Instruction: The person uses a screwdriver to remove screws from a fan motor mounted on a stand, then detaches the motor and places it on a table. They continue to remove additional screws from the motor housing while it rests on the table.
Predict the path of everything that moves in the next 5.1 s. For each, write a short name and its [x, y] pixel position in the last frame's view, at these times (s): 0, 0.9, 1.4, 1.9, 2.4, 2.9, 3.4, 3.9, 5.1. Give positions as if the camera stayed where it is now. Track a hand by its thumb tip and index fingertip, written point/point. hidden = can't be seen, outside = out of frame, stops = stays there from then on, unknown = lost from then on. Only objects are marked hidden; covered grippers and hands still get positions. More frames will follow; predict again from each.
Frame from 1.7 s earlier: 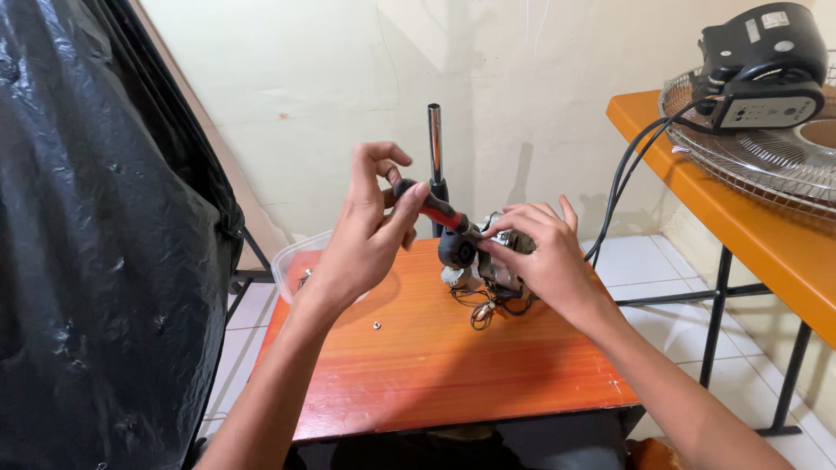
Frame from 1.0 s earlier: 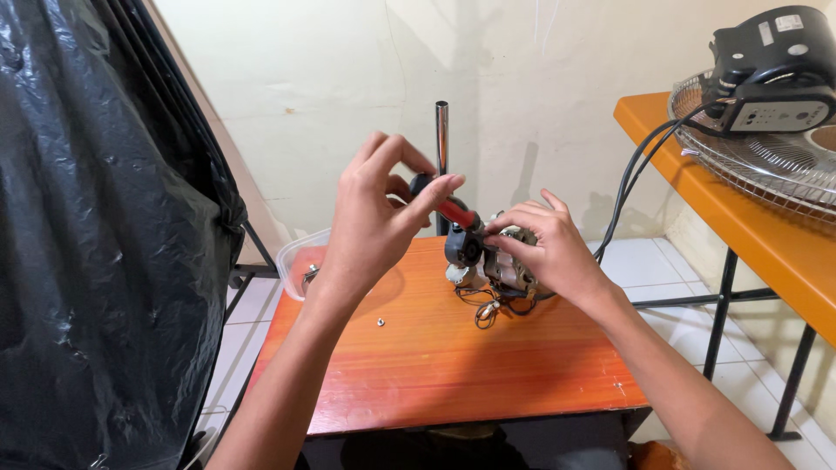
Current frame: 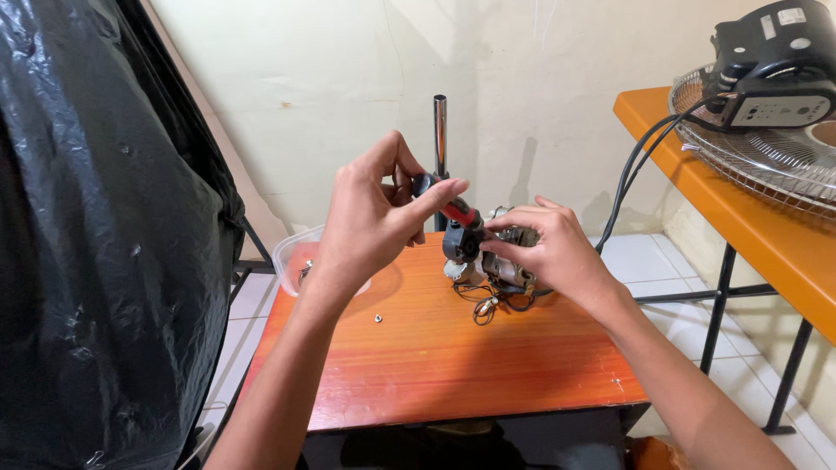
red and black screwdriver: [455, 209] [454, 194] [469, 193] [462, 196] [453, 210] [452, 207] [449, 211] [454, 214] [360, 282]
left hand: [453, 187]/[417, 187] [454, 192]/[463, 152] [458, 196]/[466, 158] [464, 191]/[460, 162] [450, 172]/[414, 186] [438, 177]/[409, 197] [432, 179]/[428, 182] [448, 183]/[437, 190] [369, 292]/[378, 285]
right hand: [487, 245]/[490, 229] [497, 236]/[493, 222] [500, 238]/[494, 222] [500, 236]/[496, 220] [498, 249]/[500, 231] [504, 251]/[503, 231] [504, 253]/[505, 236] [506, 251]/[505, 241] [422, 268]/[413, 254]

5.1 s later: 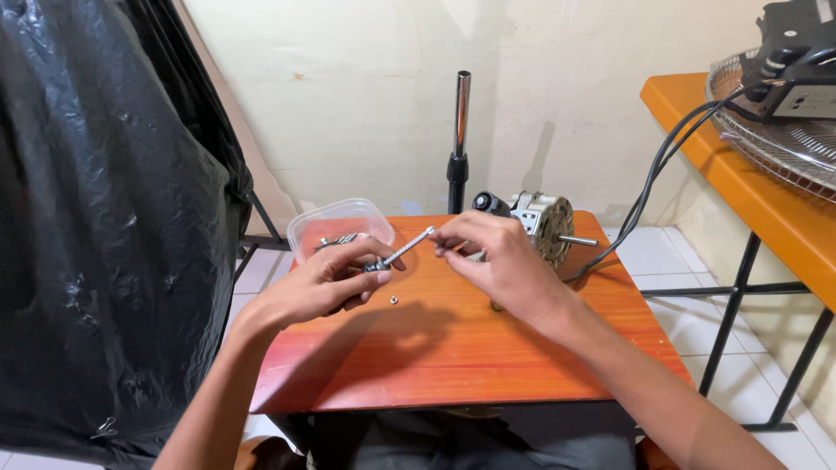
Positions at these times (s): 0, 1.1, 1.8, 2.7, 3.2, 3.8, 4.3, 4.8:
red and black screwdriver: [379, 265] [381, 263] [439, 199] [455, 189] [457, 190] [443, 187] [448, 200] [449, 201]
fan motor with black bracket and wires: [536, 227] [536, 227] [525, 227] stops
small silver screw: [431, 232] [403, 297] hidden hidden hidden hidden hidden hidden
left hand: [388, 276]/[397, 269] [389, 274]/[388, 256] [480, 231]/[447, 209] [485, 196]/[463, 200] [483, 198]/[466, 199] [483, 205]/[447, 174] [482, 206]/[464, 175] [481, 205]/[464, 175]
right hand: [445, 254]/[436, 238] [410, 294]/[404, 284] [536, 238]/[519, 184] [508, 254]/[540, 185] [514, 246]/[537, 180] [528, 244]/[542, 181] [520, 261]/[540, 179] [523, 259]/[543, 179]

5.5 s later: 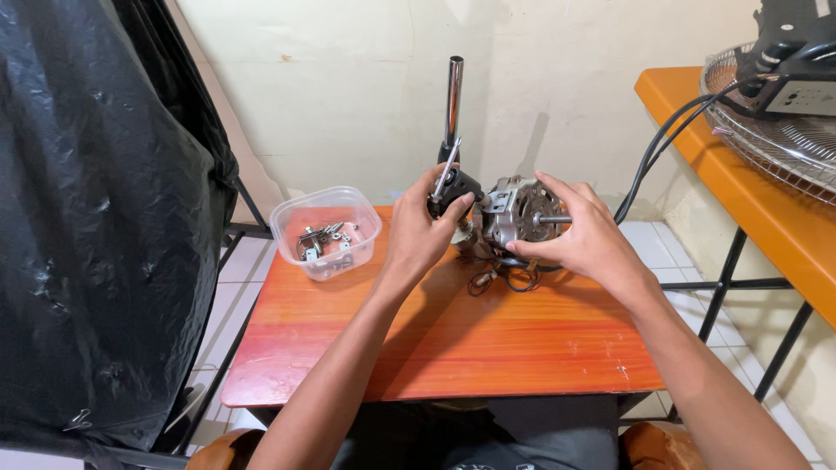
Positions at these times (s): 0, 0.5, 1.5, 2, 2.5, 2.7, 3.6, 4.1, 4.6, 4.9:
red and black screwdriver: [438, 193] [442, 197] [462, 205] [483, 229] [465, 223] [449, 241] [459, 250] [507, 183] [514, 162] [534, 168]
fan motor with black bracket and wires: [512, 217] [514, 219] [521, 220] [518, 226] [518, 231] [524, 231] [518, 236] [521, 236] [520, 232] [529, 235]
left hand: [468, 197]/[451, 167] [478, 199]/[452, 175] [491, 205]/[463, 186] [527, 228]/[489, 207] [469, 225]/[465, 220] [453, 254]/[457, 230] [458, 259]/[464, 241] [529, 194]/[519, 149] [529, 168]/[530, 126] [553, 171]/[543, 137]
right hand: [514, 254]/[535, 174] [521, 265]/[527, 174] [515, 242]/[543, 176] [510, 268]/[502, 189] [521, 234]/[512, 199] [529, 241]/[522, 205] [522, 245]/[513, 202] [523, 237]/[514, 187] [528, 220]/[520, 189] [529, 221]/[524, 204]

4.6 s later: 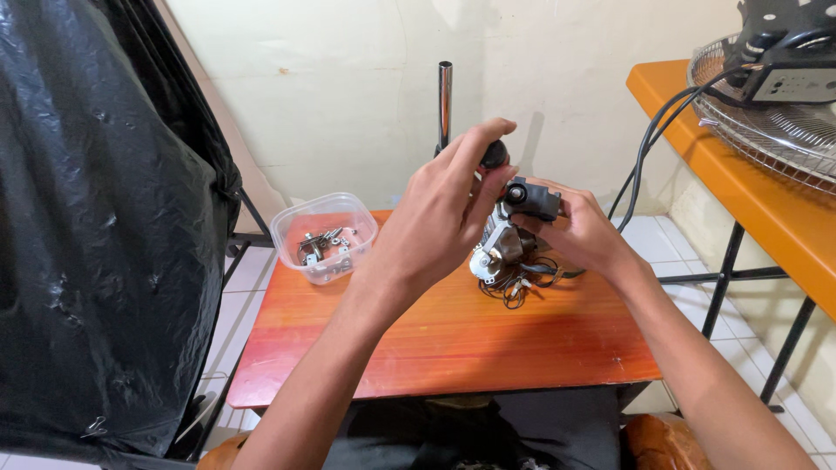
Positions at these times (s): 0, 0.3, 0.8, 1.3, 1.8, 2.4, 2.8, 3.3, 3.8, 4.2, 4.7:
red and black screwdriver: [494, 164] [514, 169] [505, 188] [486, 188] [477, 173] [475, 159] [460, 162] [473, 156] [490, 142] [496, 152] [486, 150]
fan motor with black bracket and wires: [512, 232] [521, 235] [524, 237] [509, 242] [521, 233] [502, 238] [512, 230] [506, 222] [514, 215] [515, 217] [513, 222]
left hand: [509, 170]/[507, 129] [532, 171]/[521, 140] [520, 186]/[507, 164] [512, 157]/[501, 200] [487, 128]/[501, 167] [508, 125]/[492, 168] [468, 120]/[479, 159] [468, 146]/[471, 119] [510, 118]/[473, 116] [496, 141]/[511, 87] [522, 139]/[498, 123]
right hand: [519, 220]/[511, 190] [520, 221]/[516, 204] [512, 232]/[507, 201] [503, 255]/[508, 210] [500, 244]/[504, 194] [495, 248]/[497, 197] [500, 242]/[501, 194] [493, 229]/[513, 182] [503, 223]/[515, 181] [503, 225]/[516, 183] [504, 227]/[514, 192]

